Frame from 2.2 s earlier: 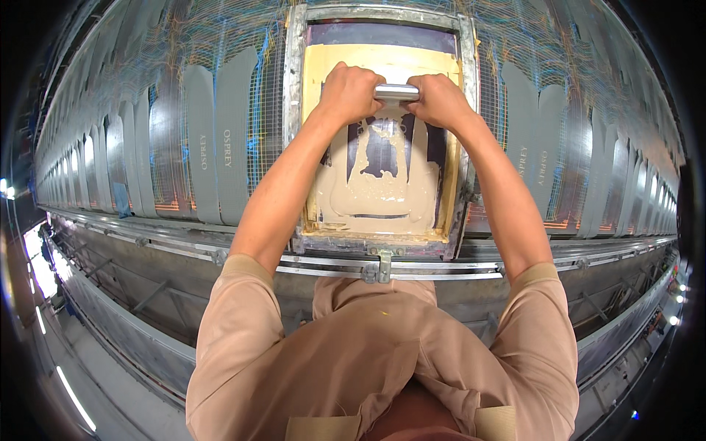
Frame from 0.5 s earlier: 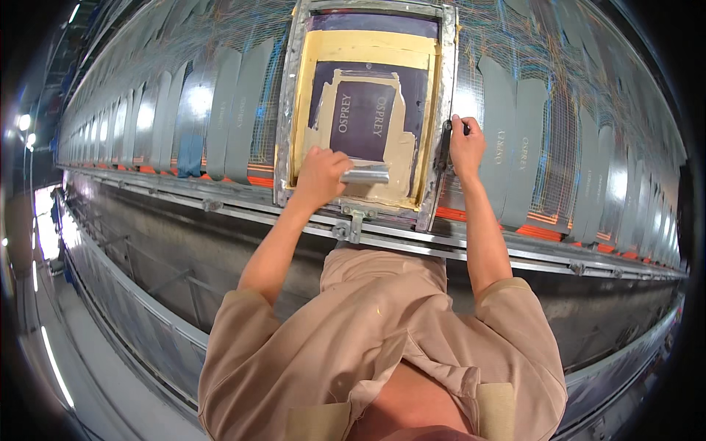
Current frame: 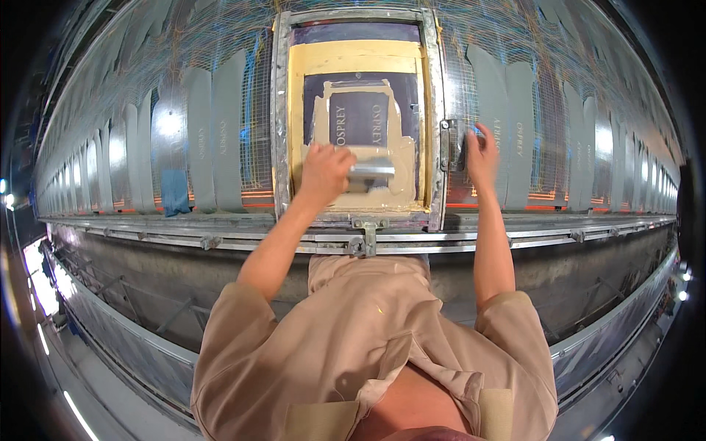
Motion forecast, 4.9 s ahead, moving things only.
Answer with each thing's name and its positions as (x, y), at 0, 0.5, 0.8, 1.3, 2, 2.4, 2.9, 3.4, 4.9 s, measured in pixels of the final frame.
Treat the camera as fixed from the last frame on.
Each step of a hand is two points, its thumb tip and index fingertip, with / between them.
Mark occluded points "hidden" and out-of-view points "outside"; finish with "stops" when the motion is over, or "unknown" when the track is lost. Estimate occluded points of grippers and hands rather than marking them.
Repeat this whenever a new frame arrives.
metal-handled squeegee: (367, 170) (360, 135) (348, 196) (325, 201) (323, 209) (340, 214) (391, 184) (395, 185) (316, 170)
left hand: (340, 175)/(353, 161) (342, 141)/(348, 130) (330, 207)/(339, 190) (313, 208)/(323, 187) (314, 210)/(317, 193) (316, 218)/(333, 193) (386, 171)/(403, 169) (389, 177)/(394, 172) (324, 184)/(305, 186)
right hand: (470, 133)/(473, 127) (528, 229)/(530, 224) (529, 223)/(530, 220) (530, 239)/(525, 236) (528, 240)/(525, 237) (530, 234)/(527, 231) (525, 229)/(525, 228) (533, 241)/(527, 238) (523, 219)/(524, 219)

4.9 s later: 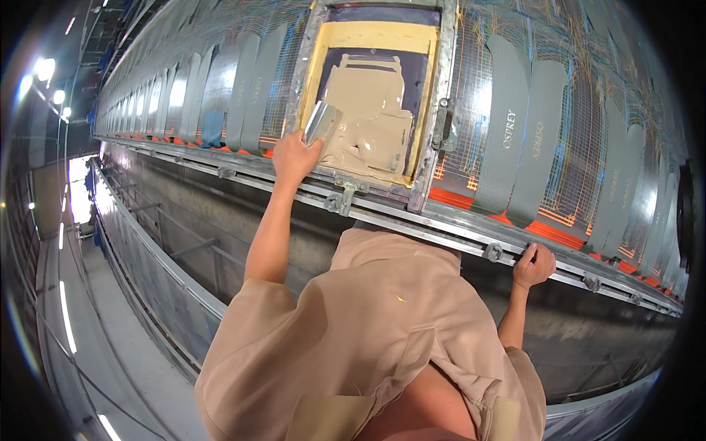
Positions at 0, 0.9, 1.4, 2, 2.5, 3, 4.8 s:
metal-handled squeegee: (318, 128) (372, 76) (380, 70) (371, 131) (382, 57) (362, 146) (366, 145)
left hand: (321, 141)/(307, 141) (358, 87)/(360, 78) (363, 79)/(367, 69) (351, 137)/(356, 126) (367, 66)/(368, 57) (347, 148)/(349, 139) (342, 146)/(349, 135)
right hand: (533, 242)/(534, 243) (382, 87)/(384, 70) (391, 79)/(395, 72) (385, 137)/(388, 128) (395, 67)/(401, 61) (379, 155)/(379, 145) (473, 101)/(473, 112)

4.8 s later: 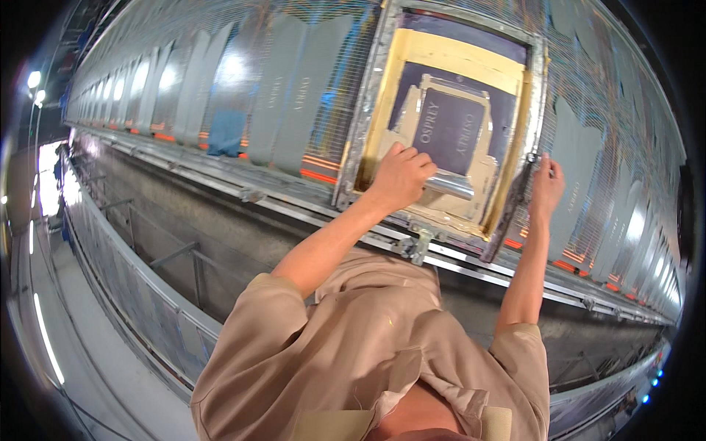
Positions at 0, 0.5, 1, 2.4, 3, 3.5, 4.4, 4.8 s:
metal screen-printing frame with yellow tape: (447, 121) (323, 79) (326, 85) (318, 85) (318, 85) (318, 85) (318, 85) (337, 87)
metal-handled squeegee: (443, 184) (296, 146) (304, 145) (330, 71) (331, 71) (321, 111) (316, 130) (314, 138)
left hand: (413, 180)/(425, 170) (281, 147)/(288, 137) (282, 145)/(294, 135) (313, 76)/(314, 68) (317, 79)/(317, 73) (303, 114)/(306, 106) (301, 126)/(299, 123) (296, 140)/(301, 129)
right hand: (537, 154)/(531, 160) (409, 98)/(415, 108) (416, 103)/(421, 115) (341, 78)/(347, 72) (342, 78)/(346, 75) (330, 118)/(334, 111) (323, 136)/(329, 125) (427, 100)/(437, 107)

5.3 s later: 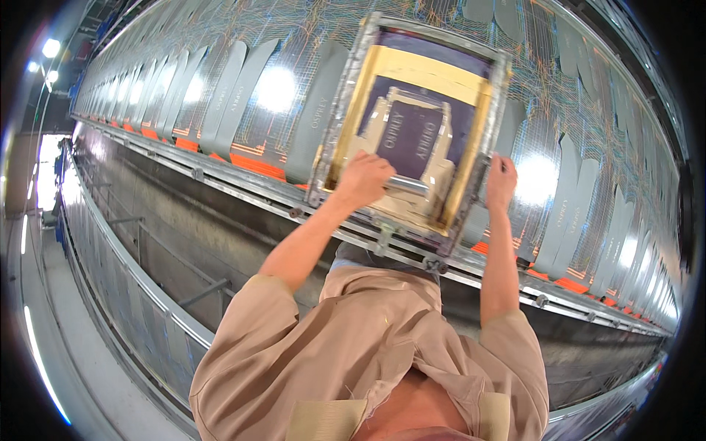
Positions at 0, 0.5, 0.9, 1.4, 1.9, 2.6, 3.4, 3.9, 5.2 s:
metal screen-printing frame with yellow tape: (410, 130) (354, 114) (352, 116) (352, 116) (352, 116) (352, 116) (358, 120) (274, 95) (251, 97)
metal-handled squeegee: (402, 185) (326, 191) (349, 121) (364, 86) (336, 167) (367, 86) (337, 165) (247, 136) (255, 70)
left hand: (381, 183)/(388, 178) (304, 187)/(313, 182) (330, 120)/(335, 114) (350, 89)/(350, 84) (317, 162)/(321, 158) (351, 88)/(351, 83) (316, 159)/(324, 152) (240, 135)/(242, 129) (248, 77)/(249, 69)
right hand: (495, 154)/(494, 161) (436, 128)/(439, 137) (424, 123)/(435, 125) (373, 98)/(379, 94) (345, 175)/(347, 168) (375, 97)/(382, 91) (436, 133)/(443, 143) (330, 99)/(338, 106) (256, 77)/(262, 71)

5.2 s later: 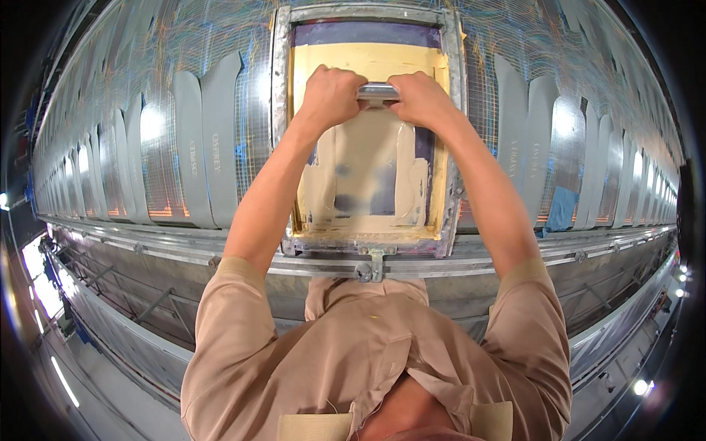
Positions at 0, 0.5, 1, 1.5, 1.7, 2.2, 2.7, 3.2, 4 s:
metal screen-printing frame with yellow tape: (368, 132) (368, 132) (368, 132) (368, 132) (369, 132) (320, 122) (231, 133) (220, 140) (220, 140)
metal-handled squeegee: (377, 93) (377, 207) (381, 89) (375, 201) (379, 204) (325, 202) (228, 231) (223, 138) (226, 201)
left hand: (363, 104)/(359, 90) (353, 204)/(360, 200) (364, 101)/(361, 85) (355, 200)/(358, 196) (353, 207)/(362, 197) (297, 204)/(305, 195) (215, 232)/(218, 226) (207, 145)/(209, 137) (214, 204)/(215, 197)
right hand: (392, 106)/(395, 95) (389, 210)/(392, 202) (395, 101)/(399, 92) (385, 209)/(387, 192) (449, 141)/(465, 130) (425, 117)/(429, 123) (304, 118)/(314, 123) (251, 113)/(271, 102) (238, 207)/(234, 200)

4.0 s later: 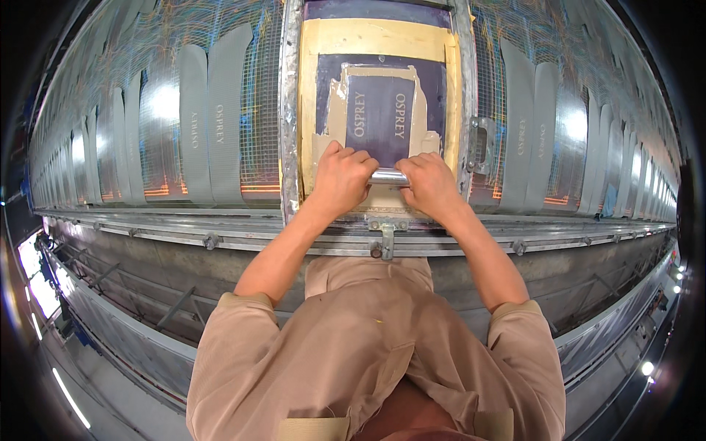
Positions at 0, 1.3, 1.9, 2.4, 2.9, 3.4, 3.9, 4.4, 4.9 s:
metal screen-printing frame with yellow tape: (379, 107) (379, 107) (379, 107) (376, 106) (375, 101) (373, 104) (379, 101) (407, 91) (412, 91)
metal-handled squeegee: (386, 176) (395, 66) (391, 167) (380, 211) (391, 87) (381, 199) (364, 193) (344, 206) (338, 207)
left hand: (363, 179)/(370, 171) (374, 78)/(373, 66) (368, 166)/(371, 162) (350, 208)/(363, 201) (362, 91)/(372, 82) (355, 202)/(366, 192) (348, 199)/(358, 182) (336, 207)/(344, 189) (337, 208)/(335, 195)
right hand: (401, 183)/(403, 175) (407, 81)/(410, 73) (397, 176)/(400, 157) (474, 106)/(480, 112) (478, 110)/(481, 119) (473, 108)/(474, 111) (469, 112)/(470, 116) (470, 117)/(468, 117) (472, 119)/(469, 119)

